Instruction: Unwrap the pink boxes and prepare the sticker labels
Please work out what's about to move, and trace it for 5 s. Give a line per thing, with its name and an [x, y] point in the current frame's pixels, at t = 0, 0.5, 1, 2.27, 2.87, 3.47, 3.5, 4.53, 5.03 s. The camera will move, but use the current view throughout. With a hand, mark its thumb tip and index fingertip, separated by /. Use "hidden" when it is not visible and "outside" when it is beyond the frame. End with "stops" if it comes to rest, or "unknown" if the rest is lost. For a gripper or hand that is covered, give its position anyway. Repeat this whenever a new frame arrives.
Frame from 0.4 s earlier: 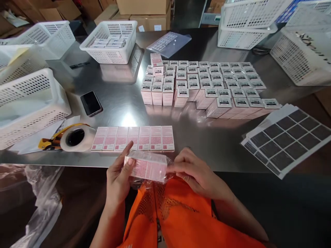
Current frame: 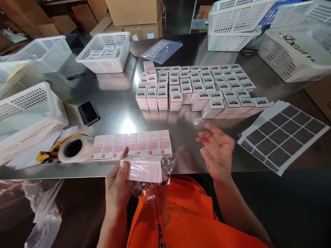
pink box: [145, 170] [158, 166] [156, 179] [168, 174] [181, 143] [175, 152] [175, 152] [176, 164] [177, 165]
left hand: [125, 161]/[128, 152] [125, 156]/[127, 153] [115, 165]/[119, 178] unknown
right hand: [204, 155]/[212, 149] [176, 170]/[174, 154] [195, 154]/[194, 140] [178, 188]/[177, 163] [189, 151]/[178, 154] [188, 155]/[170, 159] [187, 155]/[170, 160] [183, 160]/[170, 164] unknown

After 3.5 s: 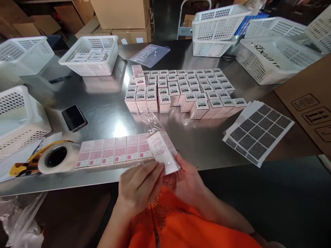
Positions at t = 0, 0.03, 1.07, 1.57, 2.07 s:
pink box: [163, 152] [163, 152] [165, 164] [165, 164] [171, 165]
left hand: [157, 170]/[162, 165] [157, 171]/[162, 166] [159, 174]/[162, 171] [160, 184]/[165, 175] [164, 173]/[164, 171]

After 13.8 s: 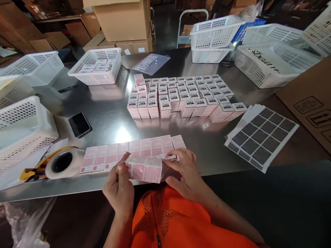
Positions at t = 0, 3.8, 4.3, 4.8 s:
pink box: [145, 169] [196, 148] stops
pink box: [188, 108] [188, 108] [194, 111] [173, 147]
right hand: [162, 179]/[160, 165] [196, 126]/[197, 115] [196, 117]/[191, 116] [170, 167]/[167, 171]

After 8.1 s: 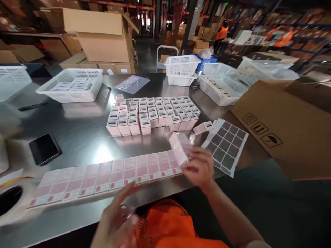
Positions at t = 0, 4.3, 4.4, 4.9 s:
pink box: [182, 148] hidden [185, 160] [185, 160]
pink box: [203, 127] [142, 174] [133, 187] [130, 200]
right hand: [183, 160]/[184, 163] [142, 197]/[133, 201] [149, 203]/[138, 201] [148, 194]/[148, 201]

